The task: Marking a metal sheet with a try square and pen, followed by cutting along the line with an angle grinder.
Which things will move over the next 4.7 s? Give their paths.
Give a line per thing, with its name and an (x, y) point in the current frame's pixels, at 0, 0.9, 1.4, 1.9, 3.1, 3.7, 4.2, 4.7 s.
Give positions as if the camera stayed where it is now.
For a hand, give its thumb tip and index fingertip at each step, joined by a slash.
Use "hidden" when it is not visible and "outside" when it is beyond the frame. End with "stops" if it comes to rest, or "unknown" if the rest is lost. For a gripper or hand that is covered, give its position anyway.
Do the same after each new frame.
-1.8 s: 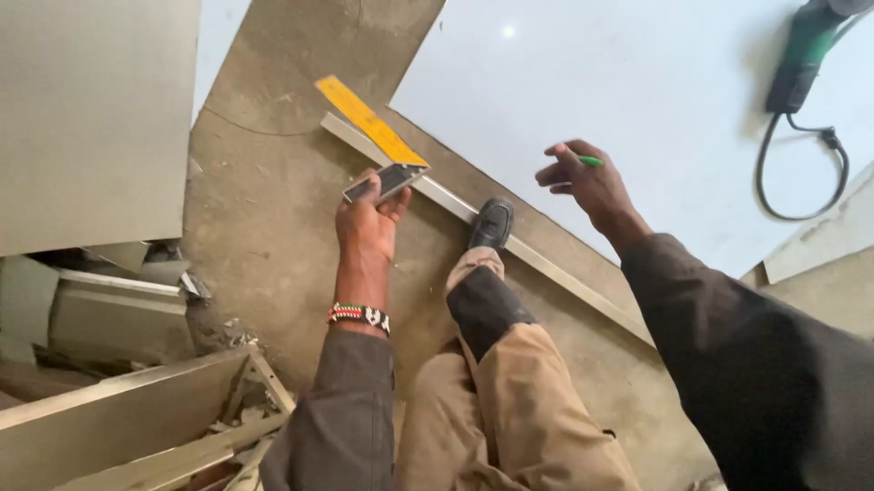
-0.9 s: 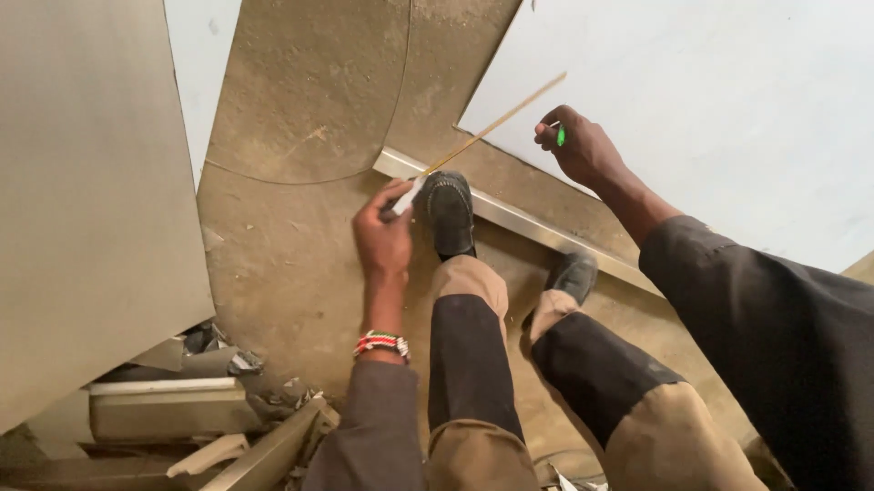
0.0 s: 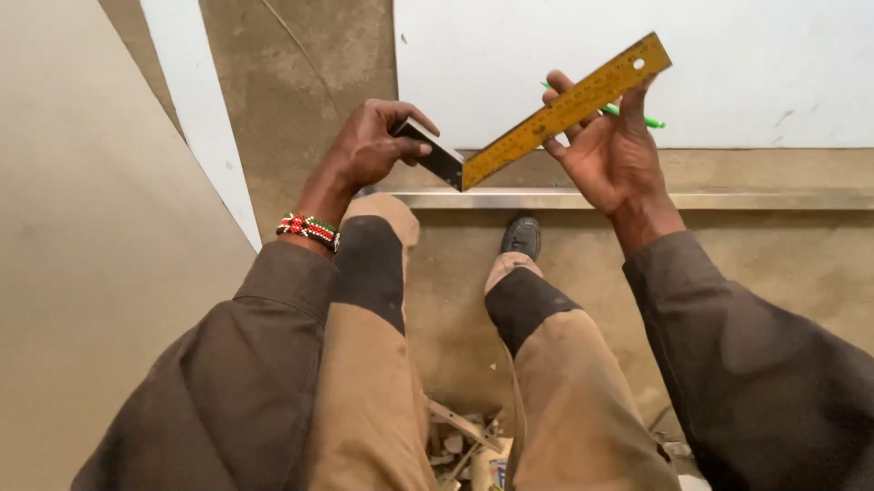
yellow try square with black handle: (533, 131) (470, 235) (497, 287) (424, 191) (429, 140) stops
green pen: (605, 106) (507, 250) (531, 299) (447, 218) (423, 191) (415, 167) (413, 158) (412, 152)
large pale blue-white metal sheet: (635, 61) (449, 82) (440, 36) outside stops
left hand: (428, 148)/(435, 140) (384, 100)/(394, 83) (382, 100)/(376, 86) (397, 92)/(403, 91) (396, 125)/(388, 117) (392, 120)/(389, 108) (393, 118)/(386, 104) (389, 117)/(380, 104)
right hand: (645, 84)/(592, 61) (532, 241)/(514, 235) (558, 290)/(536, 279) (468, 210)/(456, 201) (434, 183)/(432, 172) (417, 167)/(421, 162) (413, 162)/(416, 155) (411, 154)/(420, 148)

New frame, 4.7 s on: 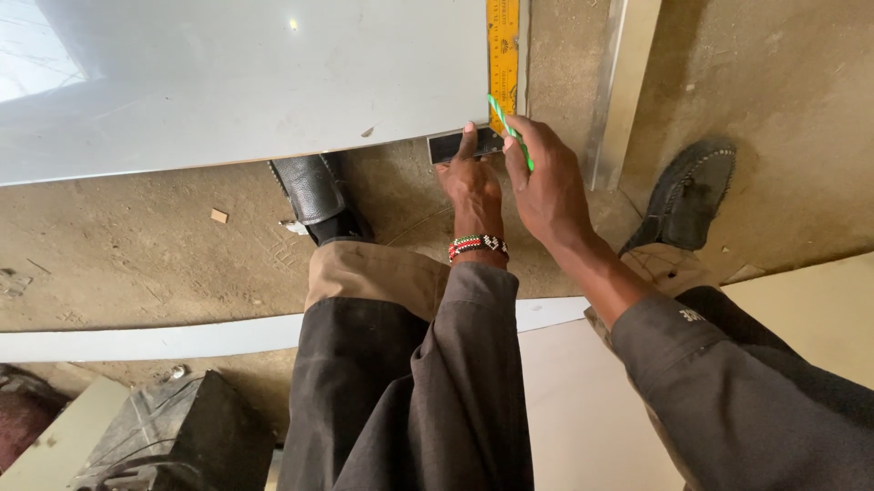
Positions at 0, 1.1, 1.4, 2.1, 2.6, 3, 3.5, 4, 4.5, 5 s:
yellow try square with black handle: (503, 72) (505, 71) (506, 68) (508, 65) (509, 63) (508, 55) (506, 58) (522, 57) (552, 55) (543, 70)
green pen: (512, 132) (508, 114) (510, 135) (513, 39) (515, 143) (506, 10) (502, 143) (569, 108) (649, 108) (743, 115)
large pale blue-white metal sheet: (259, 75) (259, 75) (259, 75) (259, 75) (259, 75) (259, 75) (259, 75) (259, 75) (260, 53) (288, 102)
left hand: (471, 138)/(455, 148) (475, 127)/(458, 146) (475, 130)/(459, 146) (479, 130)/(443, 171) (476, 146)/(457, 159) (478, 135)/(460, 152) (474, 131)/(456, 146) (493, 142)/(474, 155) (505, 115)/(477, 124) (502, 126)/(470, 134)
right hand: (515, 137)/(508, 112) (511, 121)/(503, 94) (511, 135)/(502, 115) (511, 51)/(511, 15) (514, 146)/(509, 119) (511, 23)/outside (506, 154)/(501, 134) (574, 114)/(563, 99) (663, 112)/(640, 100) (770, 118)/(729, 103)

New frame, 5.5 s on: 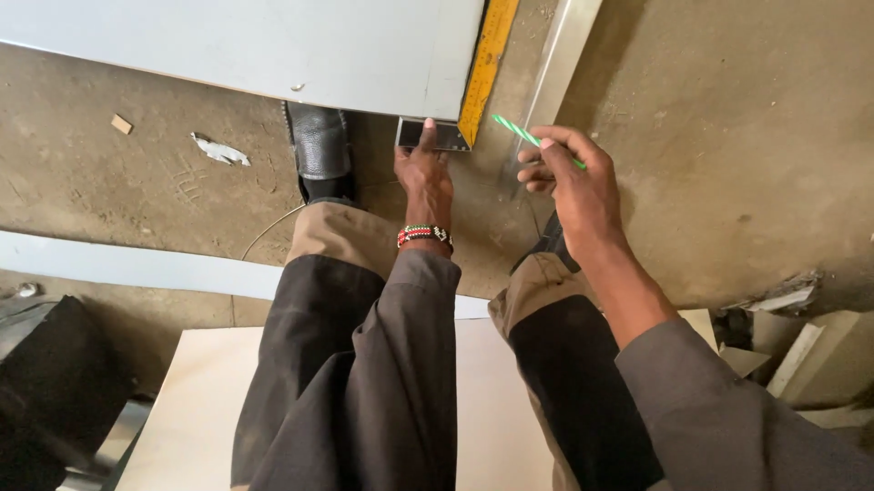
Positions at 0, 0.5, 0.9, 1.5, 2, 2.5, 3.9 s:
yellow try square with black handle: (482, 79) (477, 96) (507, 158) (473, 85) (477, 80) stops
green pen: (539, 143) (530, 144) (515, 146) (510, 145) (504, 134) (468, 126) (444, 140)
left hand: (432, 126)/(416, 128) (422, 147)/(411, 148) (437, 190)/(429, 187) (413, 123)/(407, 122) (427, 131)/(411, 129) stops
right hand: (547, 145)/(535, 132) (537, 148)/(526, 135) (521, 147)/(513, 136) (518, 145)/(510, 134) (513, 133)/(505, 124) (467, 130)/(462, 115) (436, 158)/(442, 132)

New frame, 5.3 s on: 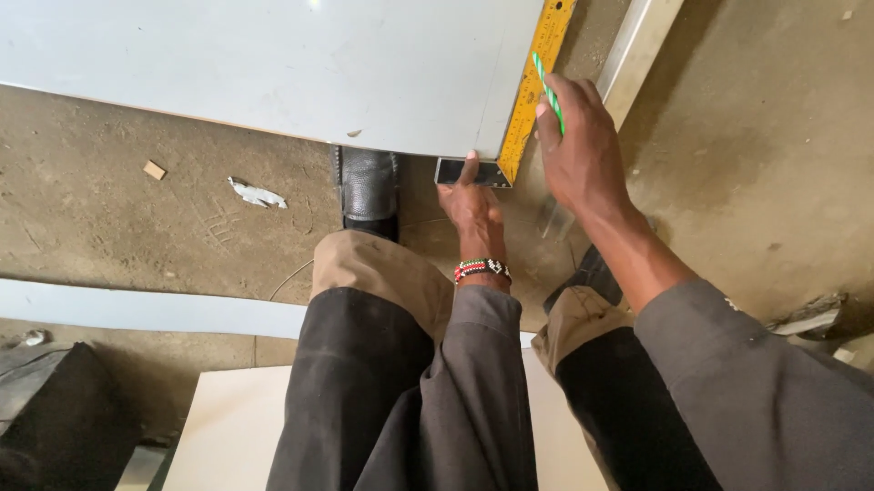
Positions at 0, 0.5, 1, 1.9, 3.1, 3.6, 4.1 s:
yellow try square with black handle: (524, 112) (527, 106) (530, 109) (541, 156) (538, 157) (525, 143) (497, 92)
green pen: (550, 93) (518, 148) (545, 124) hidden outside outside outside
large pale blue-white metal sheet: (287, 65) (287, 65) (287, 65) (287, 6) outside outside outside
left hand: (476, 154)/(458, 163) (478, 167)/(455, 166) (474, 164)/(455, 164) (452, 208)/(446, 214) (477, 199)/(476, 205) (478, 188)/(466, 197) (611, 82)/(560, 107)
right hand: (547, 104)/(550, 75) (521, 167)/(519, 142) (550, 133)/(534, 110) unknown

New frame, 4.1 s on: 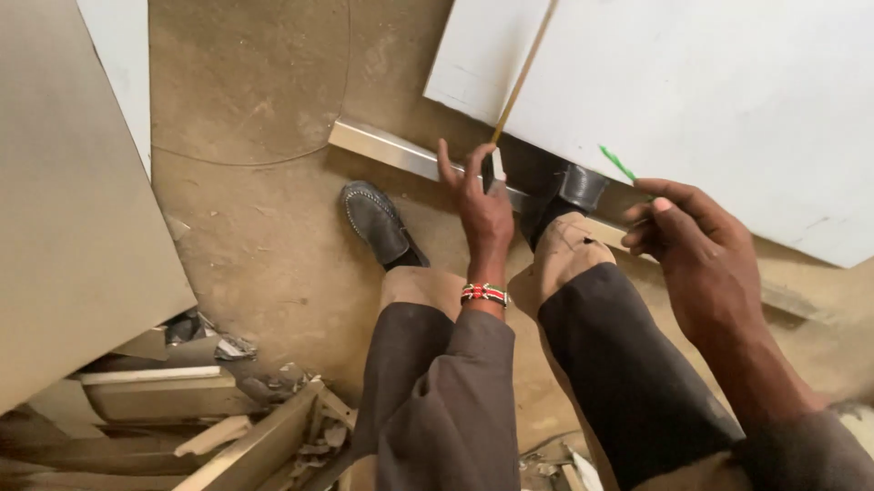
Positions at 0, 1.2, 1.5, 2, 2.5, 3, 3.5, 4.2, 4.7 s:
yellow try square with black handle: (513, 98) (446, 69) (447, 73) (444, 76) (436, 76) (448, 71) (444, 67) (454, 57) (450, 57)
green pen: (639, 183) (505, 107) (483, 95) (469, 112) (462, 115) (440, 138) (456, 106) (457, 96) (496, 11)
left hand: (495, 184)/(497, 149) (448, 120)/(444, 122) (448, 116)/(443, 117) (444, 114)/(441, 115) (437, 111)/(434, 111) (454, 106)/(444, 107) (446, 106)/(439, 107) (450, 115)/(446, 107) (447, 117)/(439, 107)
right hand: (656, 204)/(635, 188) (526, 114)/(511, 110) (484, 95)/(491, 90) (469, 113)/(465, 105) (461, 119)/(457, 108) (434, 149)/(433, 129) (446, 111)/(448, 95) (441, 106)/(454, 91) (483, 14)/(491, 5)

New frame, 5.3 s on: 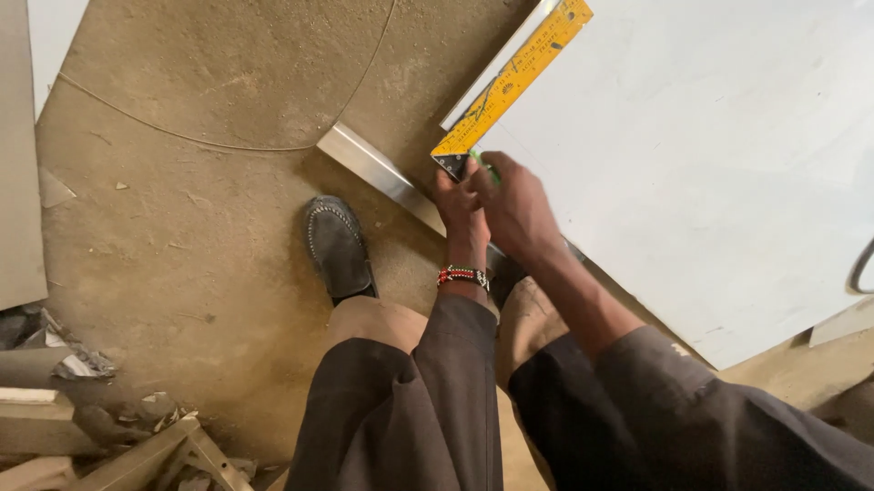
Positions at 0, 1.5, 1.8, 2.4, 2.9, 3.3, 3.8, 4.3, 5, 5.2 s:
yellow try square with black handle: (490, 106) (461, 92) (460, 89) (464, 88) (468, 82) (467, 81) (468, 84) (472, 81) (408, 1) hidden
green pen: (486, 166) (481, 143) (468, 149) (490, 115) (547, 63) (471, 133) (541, 61) (467, 142) (711, 236) outside
left hand: (476, 156)/(467, 157) (449, 133)/(440, 132) (452, 133)/(440, 130) (451, 140)/(445, 131) (451, 140)/(443, 133) (452, 133)/(441, 131) (450, 135)/(437, 133) (457, 134)/(447, 135) (332, 16)/(307, 35) unknown
right hand: (473, 174)/(476, 159) (472, 152)/(475, 126) (461, 152)/(462, 133) (477, 126)/(484, 118) (532, 66)/(539, 60) (461, 144)/(466, 122) (523, 74)/(538, 48) (456, 154)/(453, 135) (729, 276)/(687, 218) unknown

